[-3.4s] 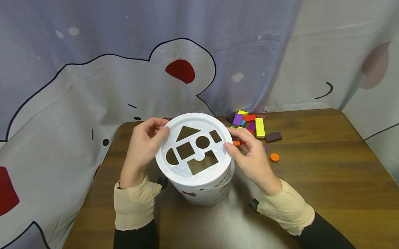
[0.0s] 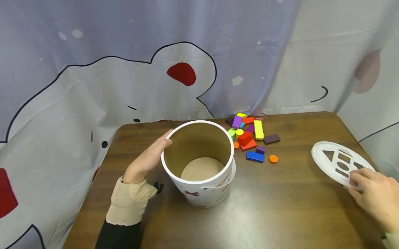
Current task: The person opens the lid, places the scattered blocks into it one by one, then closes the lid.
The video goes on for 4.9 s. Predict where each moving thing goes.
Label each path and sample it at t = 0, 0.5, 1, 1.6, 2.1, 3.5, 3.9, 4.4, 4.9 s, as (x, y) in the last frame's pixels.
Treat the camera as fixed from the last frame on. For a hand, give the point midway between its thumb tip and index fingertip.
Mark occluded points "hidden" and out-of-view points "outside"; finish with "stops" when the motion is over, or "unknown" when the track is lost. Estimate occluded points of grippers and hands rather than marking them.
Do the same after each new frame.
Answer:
white shape-sorter lid: (343, 164) (357, 176) stops
orange cylinder block: (273, 159) (273, 159) (273, 159) (273, 159) (273, 159) (249, 138) (220, 139) (208, 144) (205, 146)
right hand: (342, 183) (349, 202) (326, 188) (270, 158) (268, 160) (241, 140) (213, 141) (200, 145) (197, 146)

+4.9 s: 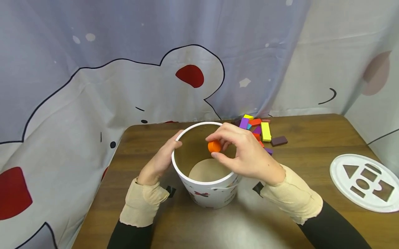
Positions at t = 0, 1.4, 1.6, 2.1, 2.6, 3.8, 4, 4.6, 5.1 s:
white toy bucket: (208, 165) (197, 164) stops
orange cylinder block: (214, 147) hidden hidden hidden (209, 177) (209, 177) (209, 177) hidden hidden
blue rectangular block: (261, 158) (261, 158) (261, 157) (260, 158) (258, 156) (233, 128) (218, 132) (201, 146) (200, 149)
left hand: (184, 138) (175, 136) stops
right hand: (207, 147) (254, 150) (256, 153) (256, 159) (253, 155) (229, 130) (214, 134) (195, 146) (195, 149)

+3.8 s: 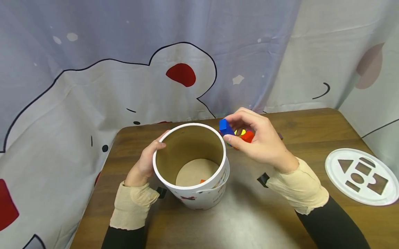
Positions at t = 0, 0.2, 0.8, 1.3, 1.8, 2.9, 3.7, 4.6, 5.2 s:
blue rectangular block: (226, 129) (211, 134) (194, 149) (194, 151) (193, 157) (191, 179) stops
purple square block: (264, 152) (264, 152) (264, 152) (264, 152) (264, 152) (264, 152) hidden (264, 152) (221, 132)
right hand: (222, 132) (207, 137) (188, 149) (188, 152) (185, 151) (185, 146) (244, 137) (258, 152) (214, 135)

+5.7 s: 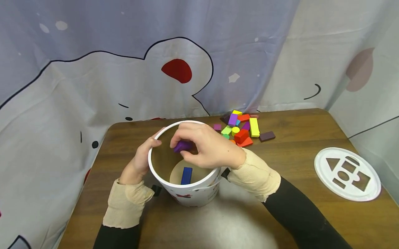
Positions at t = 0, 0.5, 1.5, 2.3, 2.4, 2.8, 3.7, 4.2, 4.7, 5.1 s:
purple square block: (183, 146) (182, 157) hidden (183, 173) stops
thick red rectangular block: (241, 136) (241, 136) (241, 136) (241, 136) (241, 136) (241, 136) (240, 136) (240, 138) (238, 128) (232, 131)
right hand: (177, 148) (179, 158) (167, 161) (171, 146) (180, 141) (218, 124) (235, 135) (237, 137) (235, 127) (230, 130)

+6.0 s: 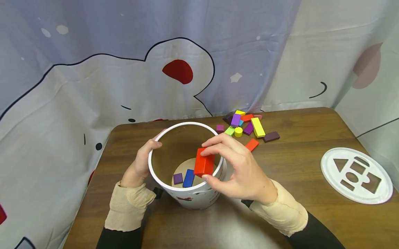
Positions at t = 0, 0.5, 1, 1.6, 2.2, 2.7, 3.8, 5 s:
thick red rectangular block: (204, 163) (202, 164) (194, 183) stops
flat red rectangular block: (251, 145) (251, 145) (251, 145) (251, 145) (251, 145) (251, 145) (248, 144) (228, 149)
right hand: (201, 164) (198, 167) (195, 171) (208, 149) (230, 131) (241, 142) (242, 144) (211, 149)

